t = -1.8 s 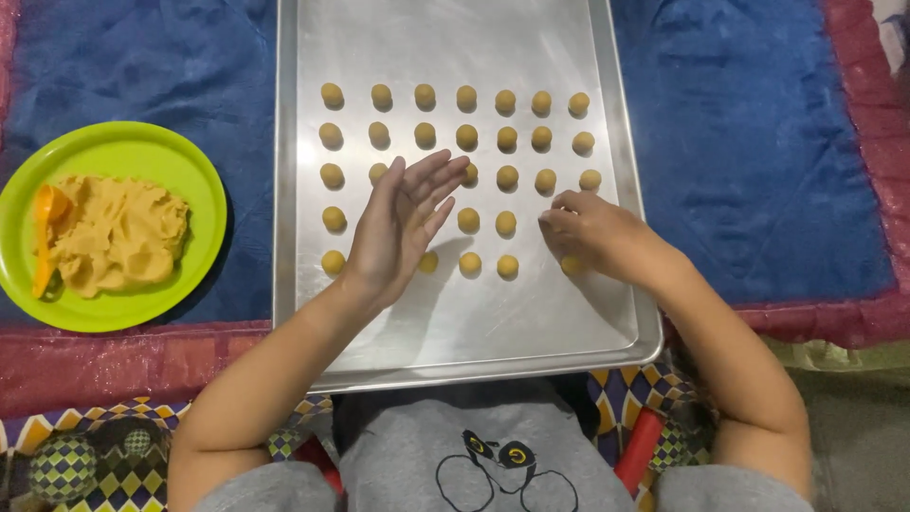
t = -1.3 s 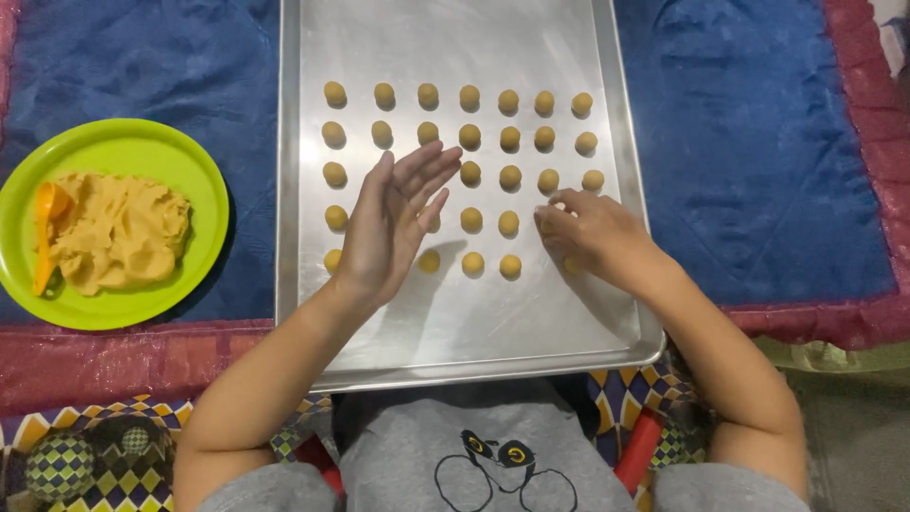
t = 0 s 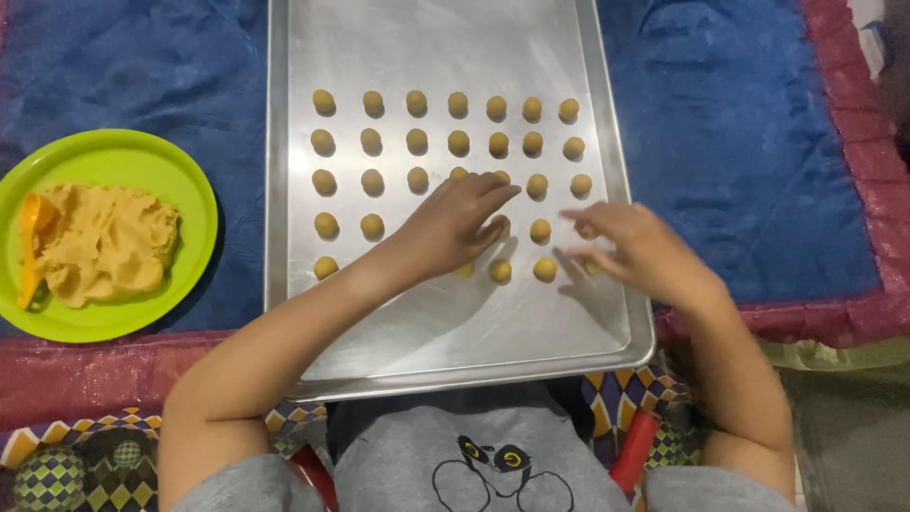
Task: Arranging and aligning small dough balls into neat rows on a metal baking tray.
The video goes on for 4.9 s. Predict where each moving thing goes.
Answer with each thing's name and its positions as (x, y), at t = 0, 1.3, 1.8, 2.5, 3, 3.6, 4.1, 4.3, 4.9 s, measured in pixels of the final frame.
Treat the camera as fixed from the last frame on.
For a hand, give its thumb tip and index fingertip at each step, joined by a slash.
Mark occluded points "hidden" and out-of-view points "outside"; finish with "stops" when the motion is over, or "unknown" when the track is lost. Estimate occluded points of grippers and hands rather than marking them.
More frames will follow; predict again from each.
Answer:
yellow dough ball: (573, 148) (565, 135) (573, 127) stops
yellow dough ball: (580, 185) (580, 185) (576, 174) (570, 168) (583, 159) stops
yellow dough ball: (586, 228) (586, 228) (586, 228) (586, 228) (580, 218) (569, 217) stops
left hand: (503, 224)/(515, 195) (498, 246)/(520, 220) (498, 246)/(517, 221) (498, 246)/(517, 221) (496, 243)/(517, 218) (497, 243)/(515, 219) (497, 243)/(515, 220) (497, 242)/(515, 220) (522, 234)/(535, 210)
right hand: (578, 254)/(568, 222) (573, 153)/(567, 134) (586, 188)/(579, 165) (565, 196)/(566, 170) (586, 235)/(584, 215) (574, 233)/(575, 221) (573, 242)/(577, 226) (570, 240)/(570, 222) (590, 279)/(588, 255)

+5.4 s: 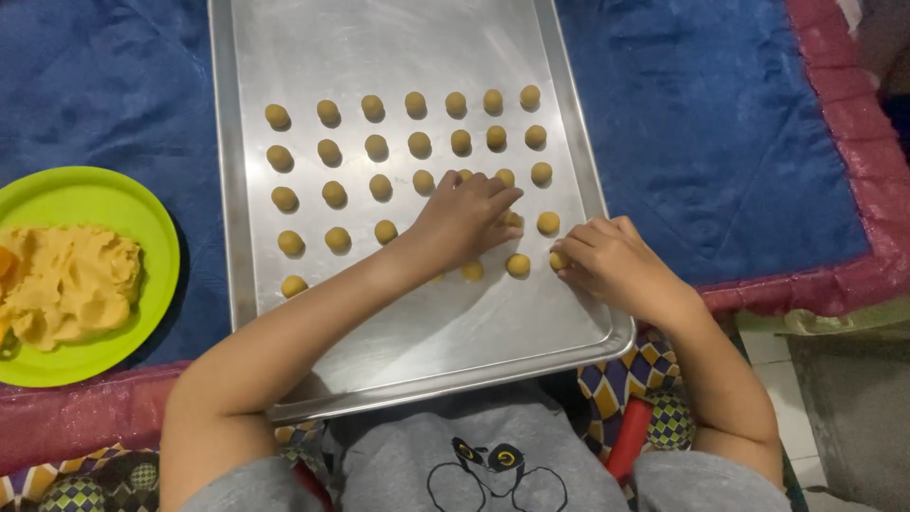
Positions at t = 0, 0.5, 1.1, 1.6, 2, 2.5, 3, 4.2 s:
metal baking tray: (412, 171) (412, 171) (412, 171) (414, 163) (376, 158) stops
yellow dough ball: (512, 222) (475, 239) stops
yellow dough ball: (535, 137) (535, 137) (535, 137) (535, 137) (535, 137) (535, 137) (511, 159) (517, 154)
yellow dough ball: (540, 174) (540, 174) (540, 174) (540, 174) (540, 174) (540, 174) (511, 195) (521, 187)
yellow dough ball: (547, 223) (547, 223) (547, 223) (547, 223) (547, 223) (547, 223) (547, 223) (518, 236)
yellow dough ball: (559, 260) (556, 258) (556, 258) (556, 258) (556, 258) (556, 258) (556, 258) (524, 277)
left hand: (514, 236)/(516, 197) (305, 178)/(289, 123) (318, 207)/(293, 151) (243, 208)/(218, 184) (180, 197)/(170, 170) (478, 128)/(481, 140) (505, 120)/(510, 127) (515, 242)/(503, 233)
right hand: (560, 275)/(567, 263) (626, 236)/(632, 191) (561, 275)/(560, 236) (608, 218)/(595, 216) (566, 244)/(569, 246) (581, 117)/(567, 107) (534, 141)/(526, 138) (550, 252)/(534, 219)

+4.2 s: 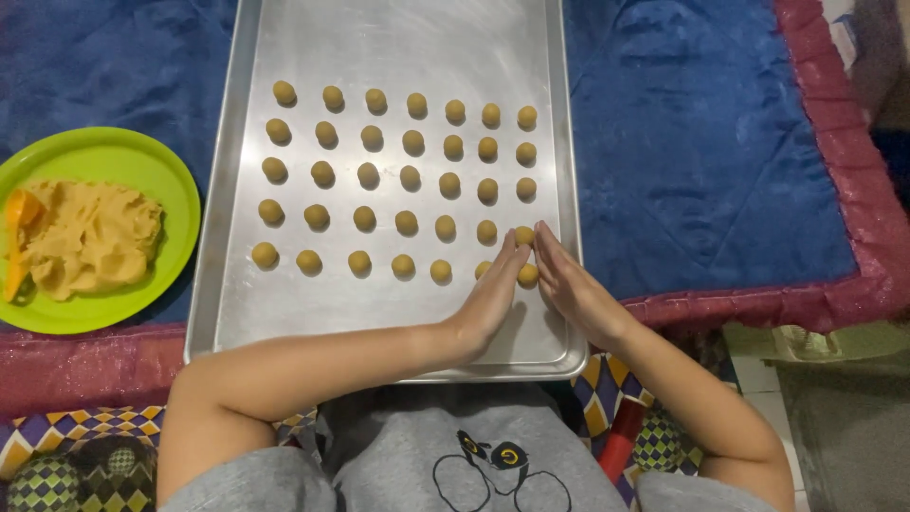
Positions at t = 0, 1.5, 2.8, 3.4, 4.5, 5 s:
metal baking tray: (398, 154) (398, 154) (523, 122) (550, 113) (466, 152) (464, 160)
yellow dough ball: (523, 235) (565, 58) stops
yellow dough ball: (528, 274) (532, 271) (596, 57) stops
left hand: (521, 239)/(508, 232) (342, 169)/(376, 129) (494, 253)/(492, 236) (343, 152)/(352, 141) (314, 326)/(325, 319) (318, 344)/(328, 343)
right hand: (554, 252)/(539, 221) (534, 288)/(534, 246) (626, 241)/(638, 216) (775, 278)/(791, 272) (721, 172)/(728, 168) (727, 174)/(745, 169)

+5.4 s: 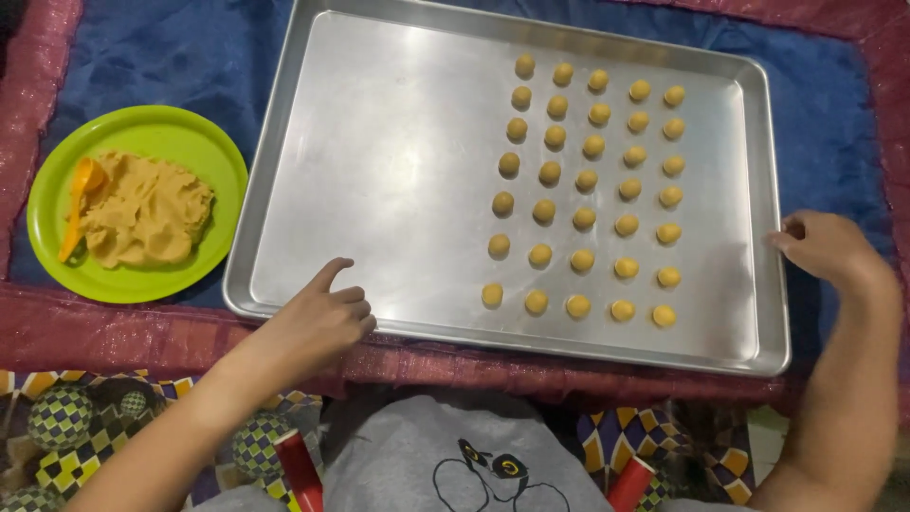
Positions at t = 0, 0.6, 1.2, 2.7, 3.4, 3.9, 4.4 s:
left hand: (340, 332)/(352, 329) (463, 58)/(485, 34) (516, 88)/(519, 79) (513, 55)/(516, 52) (533, 46)/(535, 37) (555, 42)/(556, 46) (555, 48)/(565, 55)
right hand: (779, 240)/(792, 237) (674, 79)/(661, 51) (559, 81)/(547, 85) (568, 50)/(562, 60) (663, 40)/(625, 42) (583, 50)/(570, 91) (580, 47)/(561, 88)

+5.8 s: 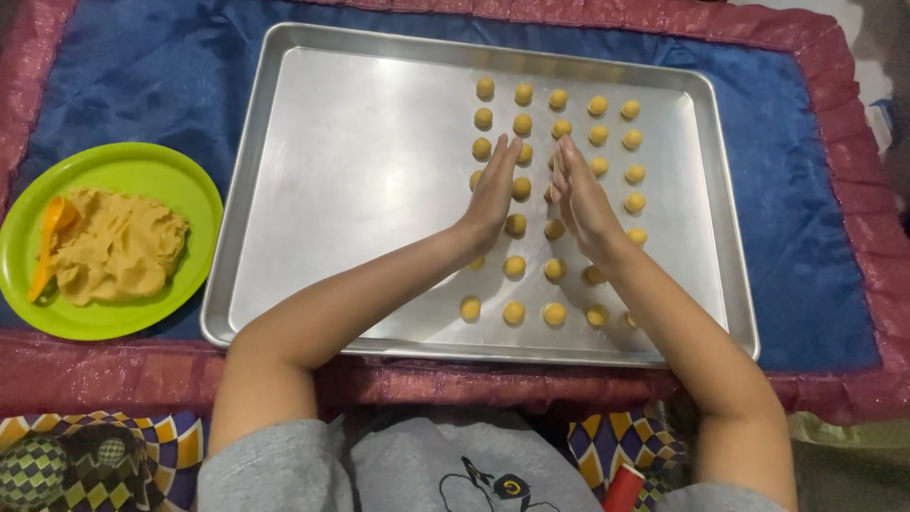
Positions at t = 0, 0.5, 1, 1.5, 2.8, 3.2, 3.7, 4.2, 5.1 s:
left hand: (516, 134)/(506, 136) (512, 213)/(501, 211) (522, 219)/(509, 217) (498, 256)/(495, 246) (518, 69)/(521, 78) (525, 69)/(524, 68) (558, 69)/(554, 77) (561, 72)/(572, 82) (546, 135)/(538, 144)
right hand: (570, 138)/(564, 134) (543, 234)/(536, 214) (535, 242)/(529, 220) (550, 266)/(537, 232) (539, 79)/(514, 87) (573, 67)/(558, 76) (608, 81)/(581, 85) (586, 85)/(565, 117) (608, 128)/(585, 137)

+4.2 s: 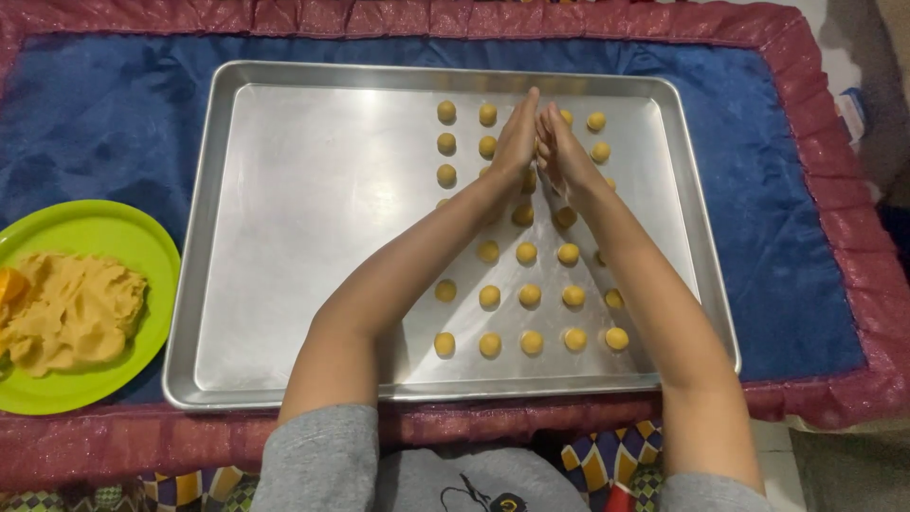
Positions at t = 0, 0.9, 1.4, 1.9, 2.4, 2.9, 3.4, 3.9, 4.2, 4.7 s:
left hand: (530, 94)/(543, 101) (519, 158)/(513, 164) (535, 162)/(518, 165) (536, 167)/(521, 169) (538, 157)/(523, 161) (504, 179)/(503, 187) (511, 215)/(506, 222) (525, 237)/(512, 232) stops
right hand: (555, 104)/(538, 136) (579, 148)/(559, 155) (558, 161)/(542, 165) (560, 161)/(545, 166) (557, 161)/(544, 164) (556, 119)/(548, 129) (581, 143)/(562, 144) (553, 249)/(537, 227) stops

